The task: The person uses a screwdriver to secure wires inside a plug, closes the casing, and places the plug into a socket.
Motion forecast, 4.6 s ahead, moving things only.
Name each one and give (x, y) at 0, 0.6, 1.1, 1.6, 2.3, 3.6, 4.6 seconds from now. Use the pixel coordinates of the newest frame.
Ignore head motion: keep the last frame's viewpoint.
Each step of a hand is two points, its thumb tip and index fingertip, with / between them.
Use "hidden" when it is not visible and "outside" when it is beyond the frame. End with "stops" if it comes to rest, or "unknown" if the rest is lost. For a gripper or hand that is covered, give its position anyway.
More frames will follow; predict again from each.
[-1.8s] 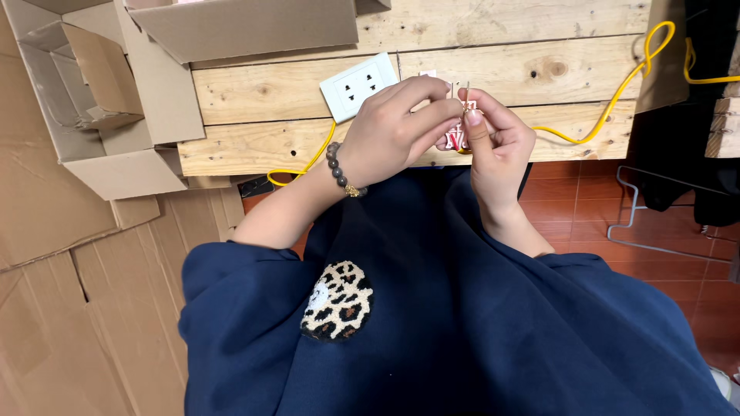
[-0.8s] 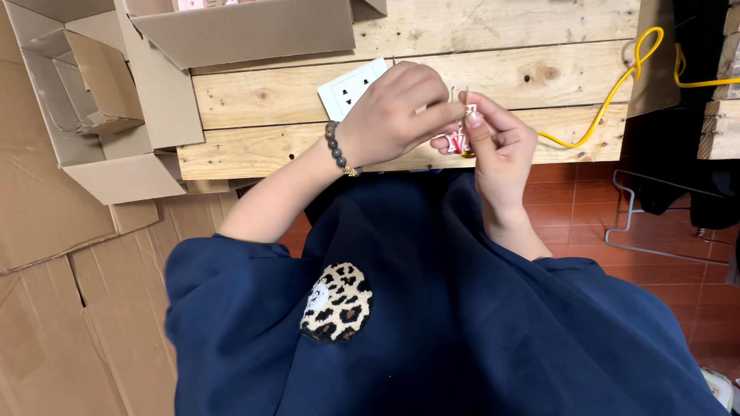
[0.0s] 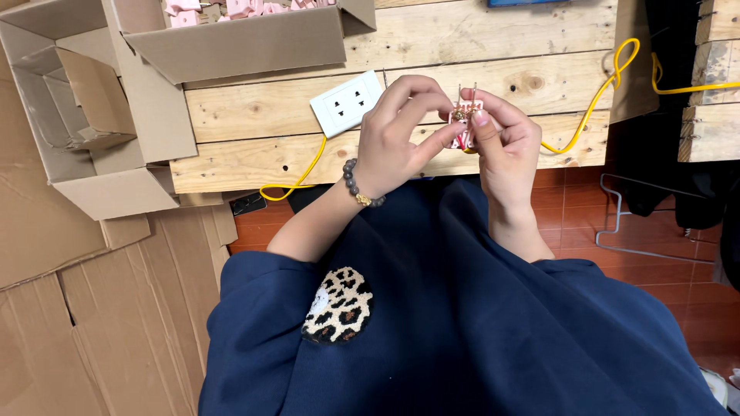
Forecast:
left hand: (464, 122)/(450, 109) (460, 112)/(461, 106) (454, 100)/(451, 104) (470, 114)/(465, 118) (470, 114)/(478, 103) (456, 108)/(479, 92) (464, 113)/(476, 103)
right hand: (476, 110)/(467, 93) (476, 109)/(470, 92) (470, 110)/(466, 93) (482, 107)/(479, 83) (495, 105)/(491, 83) (466, 113)/(468, 88) (477, 115)/(472, 92)

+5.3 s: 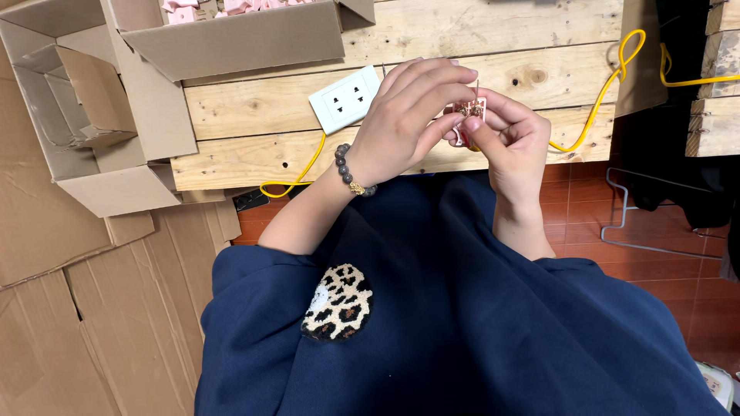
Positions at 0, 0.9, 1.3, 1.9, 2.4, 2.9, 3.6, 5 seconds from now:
pink two-pin plug body: (467, 120) (466, 122) (466, 123) (466, 126) (466, 121) (499, 101) (495, 102) (481, 153)
pink plug cover: hidden hidden hidden hidden hidden (415, 91) (483, 102) (479, 162)
yellow power cord: (593, 111) (593, 110) (592, 111) (591, 112) (591, 111) (604, 106) (609, 102) (600, 116)
left hand: (464, 112)/(473, 94) (459, 107)/(477, 95) (459, 106)/(473, 94) (464, 113)/(477, 93) (467, 117)/(472, 80) (419, 105)/(421, 67) (478, 132)/(486, 96) (488, 183)/(505, 103)
right hand: (468, 118)/(471, 93) (464, 115)/(463, 90) (472, 116)/(474, 89) (473, 116)/(466, 89) (475, 112)/(463, 90) (509, 92)/(500, 75) (504, 99)/(499, 74) (468, 175)/(476, 132)

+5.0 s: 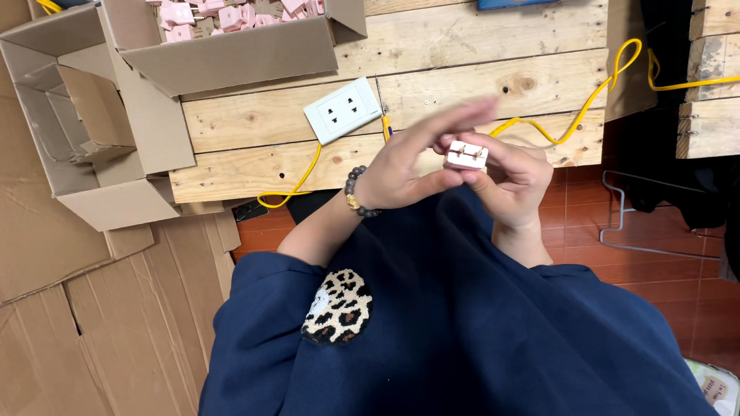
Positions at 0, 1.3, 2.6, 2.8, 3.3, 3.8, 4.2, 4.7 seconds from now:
pink two-pin plug body: (467, 154) (507, 104) (509, 95) (506, 97) (497, 99) (483, 104) stops
pink plug cover: (465, 162) (506, 106) (510, 97) (507, 99) (499, 102) (483, 107) stops
small metal screw: (434, 96) (434, 96) (457, 87) (464, 90) (490, 114) (480, 117) hidden hidden
yellow power cord: (582, 114) (587, 94) (587, 104) (586, 106) (586, 115) stops
left hand: (473, 182)/(487, 103) (482, 157)/(488, 149) (460, 90)/(462, 82) (463, 95)/(467, 81) (479, 120)/(487, 114) (480, 123)/(475, 121) (482, 122)/(448, 106) (445, 90)/(458, 82)
right hand: (456, 176)/(463, 134) (512, 103)/(497, 88) (521, 96)/(512, 83) (518, 96)/(510, 84) (506, 104)/(501, 90) (486, 113)/(481, 90) (490, 116)/(484, 92) (483, 115)/(484, 90)

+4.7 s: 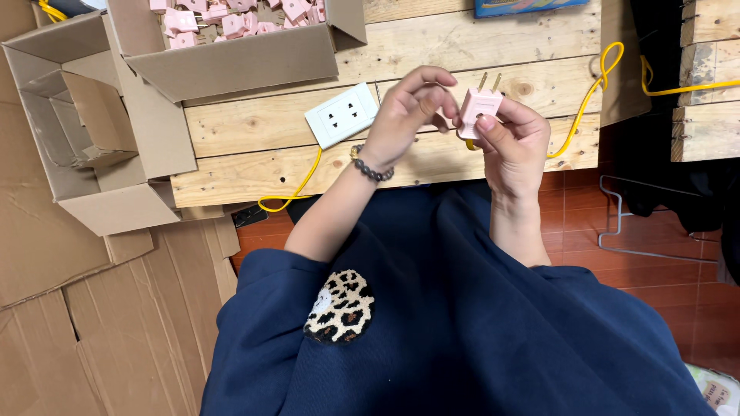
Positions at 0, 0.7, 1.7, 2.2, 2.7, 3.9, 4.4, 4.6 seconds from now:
pink two-pin plug body: (478, 111) (486, 117) (492, 121) (487, 123) (479, 117) (504, 87) (502, 91) (502, 94)
pink plug cover: (480, 113) (488, 120) (495, 124) (491, 125) (481, 121) (506, 90) (503, 93) (504, 96)
yellow and blue screwdriver: (383, 121) (383, 121) (383, 121) (383, 121) (383, 121) (394, 136) (430, 172) (443, 178)
left hand: (441, 95)/(454, 86) (422, 107)/(420, 108) (470, 117)/(483, 113) (475, 135)/(482, 117) (466, 124)/(472, 113) (404, 144)/(395, 129) (428, 211)/(388, 202) (441, 218)/(406, 212)
right hand: (478, 119)/(479, 95) (486, 124)/(491, 100) (497, 126)/(495, 105) (492, 127)/(491, 107) (479, 125)/(483, 108) (509, 95)/(499, 90) (500, 101)/(500, 89) (499, 104)/(499, 91)

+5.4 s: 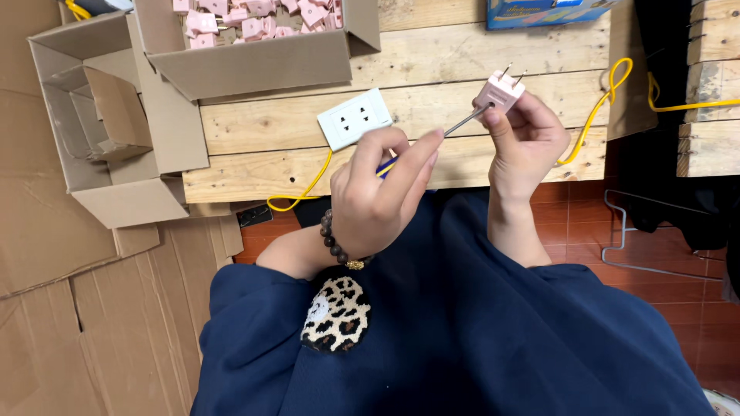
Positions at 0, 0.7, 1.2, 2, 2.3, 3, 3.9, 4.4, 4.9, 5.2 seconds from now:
pink two-pin plug body: (497, 97) (497, 98) (495, 99) (494, 95) (493, 95) (490, 93) (481, 92) (482, 92) (479, 92) (503, 82)
pink plug cover: (496, 101) (496, 100) (493, 102) (492, 99) (491, 97) (488, 97) (480, 96) (480, 96) (477, 96) (506, 85)
yellow and blue screwdriver: (425, 141) (433, 151) (429, 155) (429, 149) (419, 139) (404, 135) (368, 173) (359, 209) hidden (308, 142)
small metal screw: (491, 104) (491, 105) (488, 107) (490, 101) (487, 101) (485, 101) (476, 97) (477, 96) (475, 96) hidden
yellow power cord: (591, 118) (587, 122) (587, 122) (591, 123) (591, 123) (592, 122) (599, 136) (596, 138) stops
left hand: (428, 149)/(437, 132) (461, 180)/(440, 115) (427, 166)/(462, 147) (436, 166)/(413, 101) (402, 146)/(439, 123) (399, 140)/(429, 109) (402, 147)/(430, 114) (405, 145)/(428, 106) (395, 151)/(418, 142) (307, 136)/(306, 125)
right hand: (481, 107)/(500, 90) (486, 107)/(499, 98) (484, 109)/(498, 97) (486, 105)/(497, 97) (481, 105)/(497, 97) (478, 105)/(498, 95) (474, 102)/(492, 88) (472, 101)/(490, 89) (474, 100)/(486, 86) (514, 80)/(507, 73)

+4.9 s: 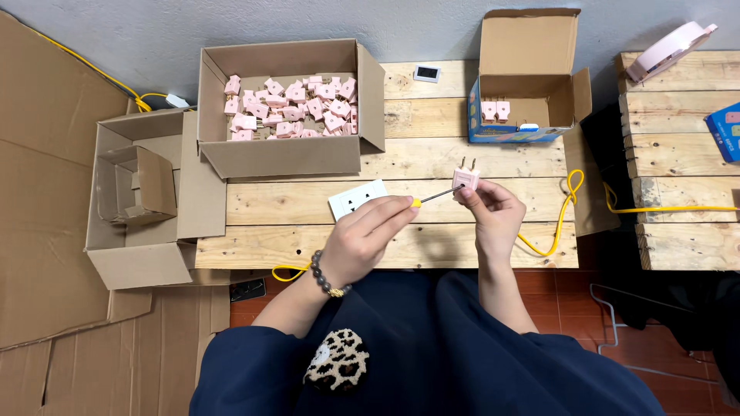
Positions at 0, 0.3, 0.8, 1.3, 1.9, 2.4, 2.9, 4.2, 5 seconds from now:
pink two-pin plug body: (465, 183) (483, 176) (461, 186) (392, 197) (295, 188) (354, 193) hidden hidden (385, 180)
pink plug cover: (464, 185) (485, 178) (462, 188) (392, 198) (295, 188) (354, 194) hidden hidden hidden
yellow and blue screwdriver: (415, 203) (344, 203) (299, 209) (304, 191) stops
white double socket: (358, 201) (358, 201) (358, 201) (358, 201) (358, 201) (358, 201) (358, 201) (357, 192) (391, 187)
yellow power cord: (560, 223) (558, 225) (553, 222) (530, 232) (489, 215) (491, 231) (500, 233) (497, 228) (502, 226)
left hand: (401, 218)/(419, 213) (325, 206)/(326, 198) (298, 221)/(291, 211) (367, 212)/(363, 194) (298, 197)/(298, 184) (349, 201)/(348, 199) (365, 182)/(373, 189) (349, 196)/(352, 194) (377, 186)/(376, 178)
right hand: (462, 188)/(471, 179) (492, 175)/(486, 170) (465, 188)/(474, 170) (390, 196)/(402, 177) (393, 213)/(389, 203) (388, 249)/(398, 257) (382, 240)/(393, 243) (368, 240)/(357, 203) (387, 230)/(391, 194)

